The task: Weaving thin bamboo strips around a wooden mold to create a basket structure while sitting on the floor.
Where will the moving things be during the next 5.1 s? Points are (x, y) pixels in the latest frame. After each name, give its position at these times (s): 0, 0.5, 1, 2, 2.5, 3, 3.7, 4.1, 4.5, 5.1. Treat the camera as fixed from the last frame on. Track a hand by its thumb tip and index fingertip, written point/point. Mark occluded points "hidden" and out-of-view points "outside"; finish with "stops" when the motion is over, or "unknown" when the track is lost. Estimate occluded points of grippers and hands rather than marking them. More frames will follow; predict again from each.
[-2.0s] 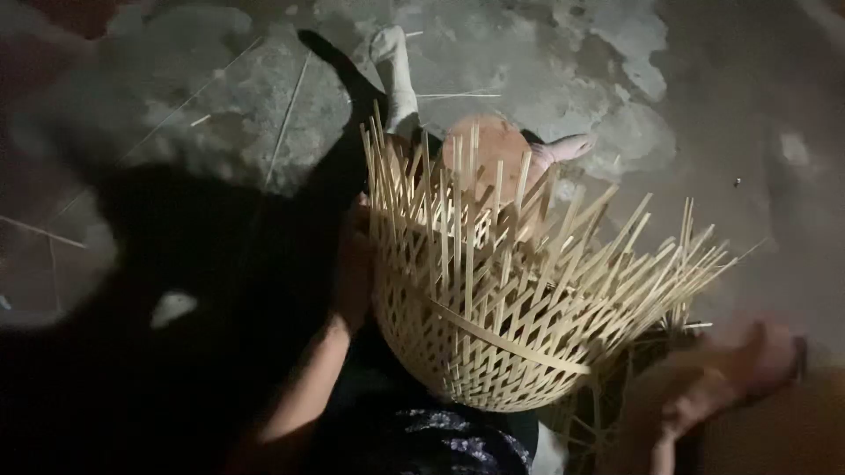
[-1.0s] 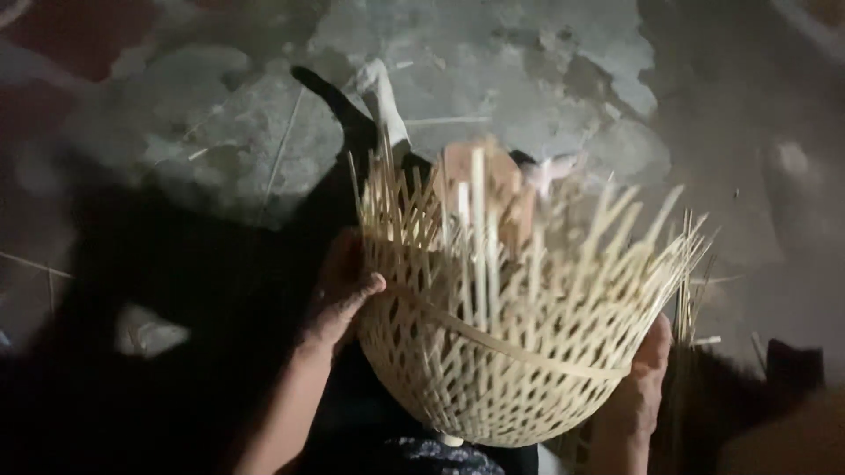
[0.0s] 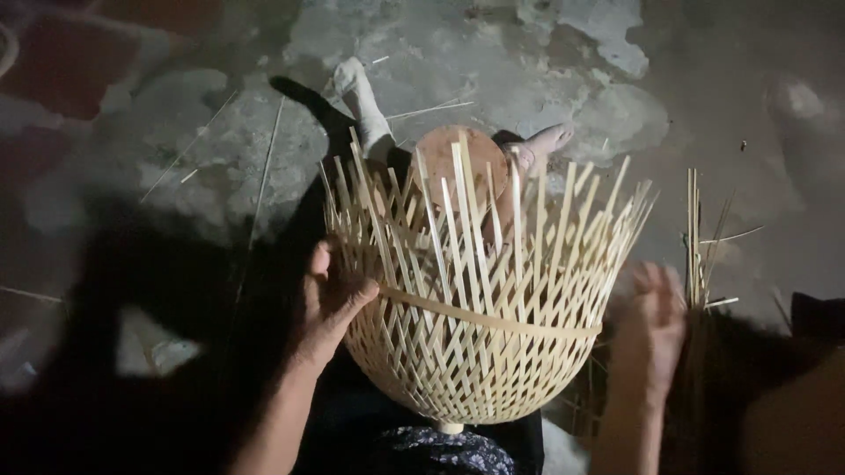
woven bamboo basket: (469, 301) (467, 297) (475, 298) (478, 300) (474, 304) (479, 297) (482, 299) (487, 302) (496, 300) (481, 297)
left hand: (378, 287)/(361, 245) (380, 289)/(364, 241) (435, 289)/(420, 280) (480, 266)/(480, 251) (498, 273)/(485, 251) (498, 279)/(484, 273) (494, 277)/(486, 257) (513, 287)/(506, 282) (506, 280)/(501, 270) (501, 273)/(494, 266)
right hand: (643, 298)/(654, 260) (498, 261)/(491, 209) (489, 279)/(500, 230) (514, 278)/(512, 225) (535, 294)/(534, 220) (565, 229)/(571, 191) (561, 262)/(548, 253) (554, 234)/(546, 229) (598, 229)/(551, 225) (536, 217)/(506, 211)

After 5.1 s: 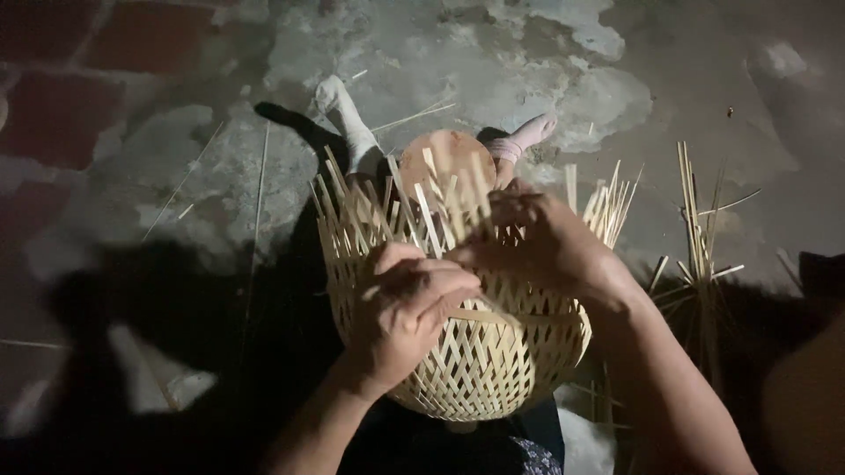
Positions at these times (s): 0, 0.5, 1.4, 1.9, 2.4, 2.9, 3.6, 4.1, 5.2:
left hand: (473, 279)/(464, 272) (453, 272)/(447, 260) (459, 289)/(441, 264) (452, 277)/(442, 262) (447, 279)/(430, 255) (452, 278)/(434, 269) (429, 283)/(429, 259) (289, 281)/(290, 250) (480, 286)/(465, 262)
right hand: (510, 217)/(482, 214) (494, 264)/(488, 232) (501, 267)/(496, 251) (485, 270)/(477, 256) (479, 267)/(478, 248) (487, 268)/(481, 256) (483, 249)/(468, 201) (591, 317)/(600, 275) (513, 284)/(507, 242)

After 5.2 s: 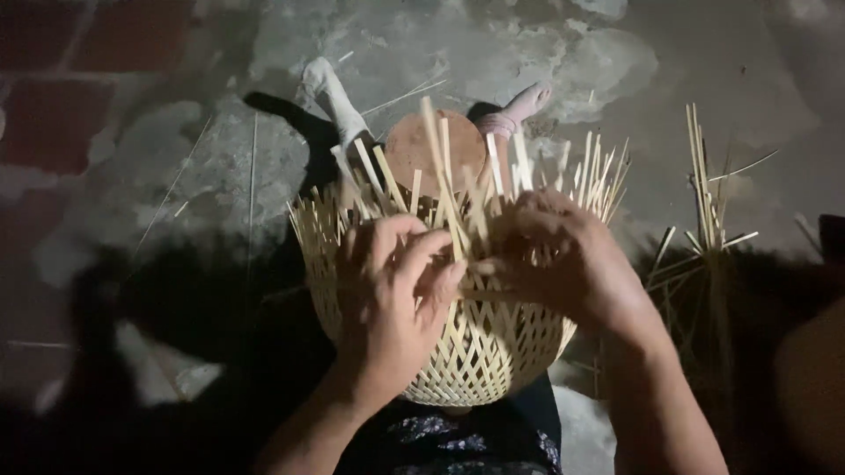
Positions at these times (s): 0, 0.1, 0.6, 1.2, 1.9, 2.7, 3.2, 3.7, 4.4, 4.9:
woven bamboo basket: (449, 290) (446, 291) (442, 295) (446, 294) (438, 299) (448, 295) (447, 296) (450, 298) (462, 306) (454, 294)
left hand: (462, 267)/(445, 244) (466, 268)/(448, 246) (460, 269)/(446, 253) (448, 278)/(432, 279) (449, 254)/(443, 241) (465, 274)/(453, 263) (473, 267)/(462, 253) (488, 283)/(488, 268) (484, 290)/(485, 276) (471, 269)/(471, 250)
right hand: (496, 263)/(492, 219) (518, 248)/(495, 220) (519, 227)/(486, 221) (500, 255)/(485, 231) (485, 277)/(476, 230) (493, 269)/(487, 246) (507, 263)/(501, 249) (540, 248)/(535, 217) (493, 254)/(490, 219) (484, 259)/(481, 199)

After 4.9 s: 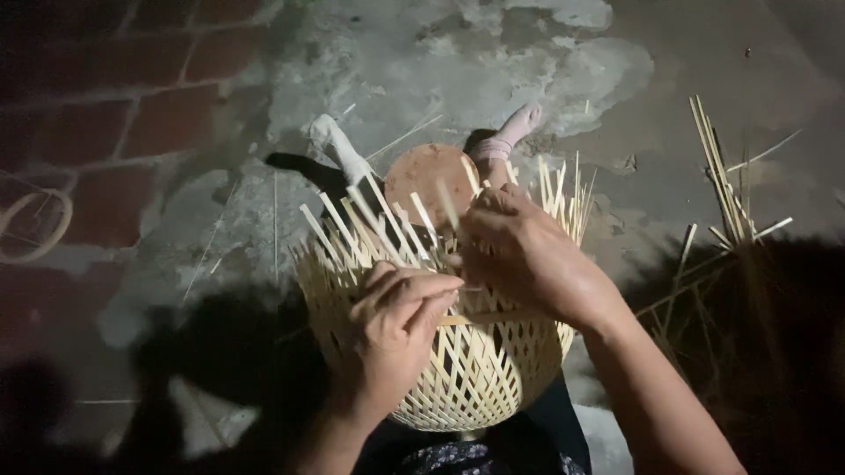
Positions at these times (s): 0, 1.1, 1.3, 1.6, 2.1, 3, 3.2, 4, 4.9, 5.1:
woven bamboo basket: (442, 317) (437, 316) (433, 320) (433, 313) (436, 318) (435, 321) (440, 320) (452, 319) (411, 333) (423, 329)
left hand: (455, 292)/(448, 275) (438, 298)/(430, 289) (447, 297)/(438, 292) (433, 284)/(422, 271) (430, 296)/(424, 285) (471, 467)/(439, 374) (472, 474)/(436, 367) (514, 376)/(516, 361) (398, 332)/(382, 316) (395, 334)/(384, 317)
right hand: (470, 280)/(455, 226) (474, 280)/(450, 243) (458, 278)/(444, 237) (467, 285)/(464, 247) (447, 263)/(469, 254) (433, 267)/(434, 223) (432, 267)/(441, 223) (476, 232)/(454, 174) (461, 242)/(469, 207) (454, 247)/(451, 223)

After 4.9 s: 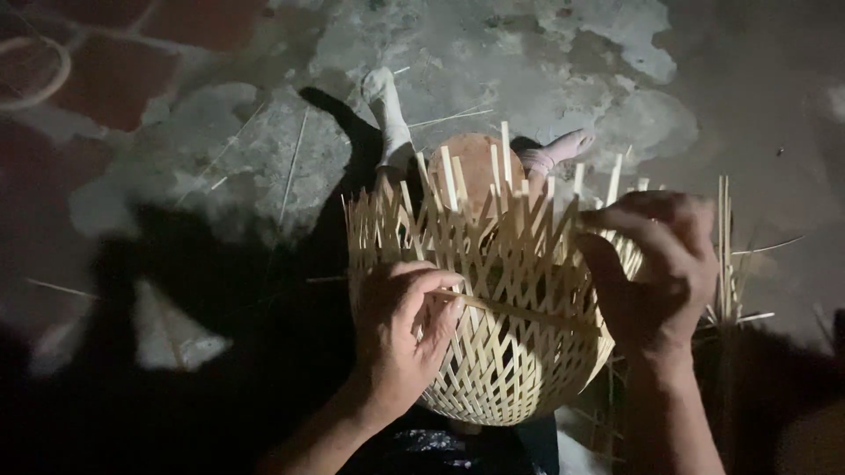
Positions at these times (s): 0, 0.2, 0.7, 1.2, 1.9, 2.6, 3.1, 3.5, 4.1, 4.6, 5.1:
left hand: (462, 303)/(452, 282) (462, 305)/(456, 284) (459, 300)/(460, 283) (468, 301)/(465, 287) (492, 291)/(493, 280) (316, 242)/(310, 218) (338, 249)/(380, 244) (340, 287)/(343, 271) (341, 265)/(335, 247) (466, 310)/(455, 298) (484, 287)/(474, 277)
right hand: (569, 232)/(599, 198) (530, 235)/(531, 209) (525, 247)/(520, 223) (550, 209)/(526, 211) (523, 271)/(517, 240) (607, 263)/(657, 208) (659, 312)/(636, 275) (610, 305)/(593, 294) (533, 279)/(538, 226) (486, 294)/(493, 260) (492, 294)/(490, 269)

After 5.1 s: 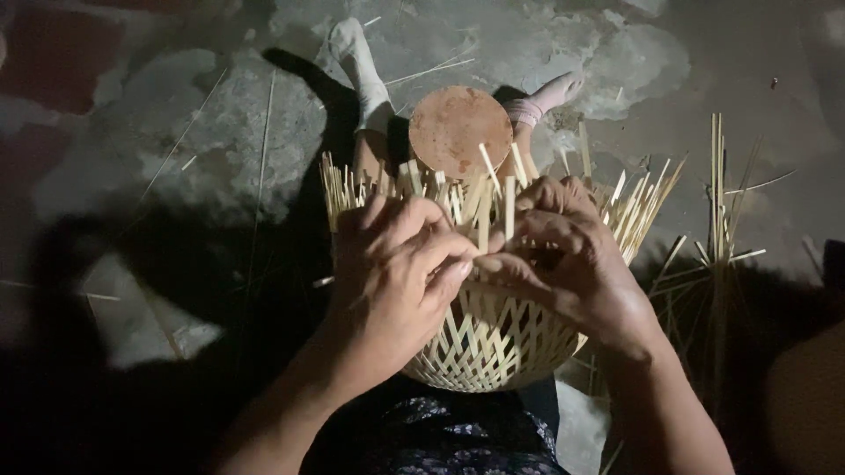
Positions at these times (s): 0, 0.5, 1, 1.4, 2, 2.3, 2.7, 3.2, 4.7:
woven bamboo basket: (469, 277) (473, 286) (467, 281) (468, 282) (481, 278) (480, 286) (491, 287) (493, 287) (486, 290)
left hand: (475, 270)/(463, 259) (465, 255)/(459, 252) (488, 253)/(480, 251) (501, 268)/(490, 260) (516, 272)/(508, 268) (495, 263)/(489, 246) (516, 282)/(510, 279) (518, 274)/(522, 265) (506, 261)/(506, 247)
right hand: (484, 276)/(481, 249) (482, 276)/(509, 231) (501, 280)/(500, 250) (531, 261)/(518, 227) (538, 231)/(556, 157) (584, 262)/(560, 232) (586, 237)/(577, 209) (551, 265)/(555, 252) (579, 285)/(570, 273)

